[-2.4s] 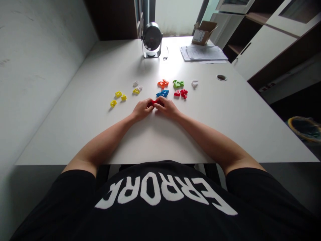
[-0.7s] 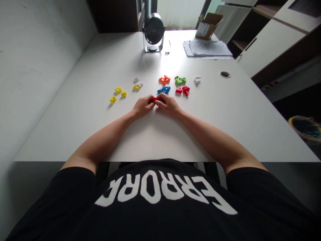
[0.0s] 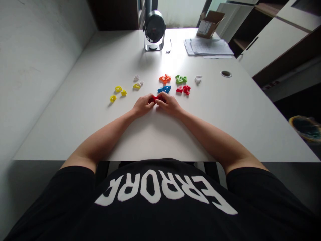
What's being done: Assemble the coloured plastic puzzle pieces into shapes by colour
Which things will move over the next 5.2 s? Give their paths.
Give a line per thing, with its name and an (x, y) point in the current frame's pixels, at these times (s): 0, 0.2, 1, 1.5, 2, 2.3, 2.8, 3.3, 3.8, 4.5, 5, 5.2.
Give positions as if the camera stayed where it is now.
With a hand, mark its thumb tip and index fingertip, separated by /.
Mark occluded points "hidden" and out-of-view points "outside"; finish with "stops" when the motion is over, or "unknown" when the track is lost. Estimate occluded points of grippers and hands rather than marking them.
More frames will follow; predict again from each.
right hand: (156, 101)/(157, 101) (156, 101)/(157, 101) (156, 101)/(157, 101) (155, 101)/(157, 101) (156, 101)/(157, 101) (156, 101)/(157, 101) (157, 99)/(156, 99) (157, 99)/(155, 97) (157, 99)/(156, 96) (157, 98)/(157, 96) (160, 95)/(158, 96) (159, 96)/(157, 97)

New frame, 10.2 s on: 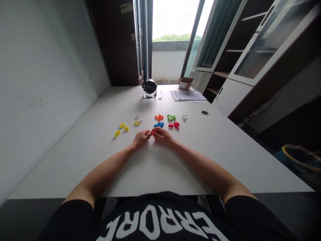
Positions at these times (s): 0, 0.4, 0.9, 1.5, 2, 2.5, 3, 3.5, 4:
red plastic puzzle assembly: (153, 133) (153, 134) (153, 134) (152, 132) (153, 131) (152, 132) (159, 137) (158, 134) (161, 130)
yellow plastic puzzle piece: (137, 124) (137, 124) (137, 124) (137, 124) (137, 124) (137, 124) (137, 124) (136, 125) (138, 130)
left hand: (151, 132)/(150, 138) (152, 133)/(153, 134) (152, 134)/(153, 135) (154, 135)/(153, 134) (152, 132)/(152, 135) (149, 131)/(150, 136) (138, 126)/(139, 122) (140, 130)/(141, 123) (139, 130)/(142, 128)
right hand: (153, 134)/(152, 132) (154, 132)/(154, 134) (153, 132)/(154, 135) (155, 131)/(155, 134) (156, 131)/(154, 129) (154, 134)/(154, 134) (161, 139)/(160, 137) (158, 136)/(157, 135) (161, 132)/(161, 132)

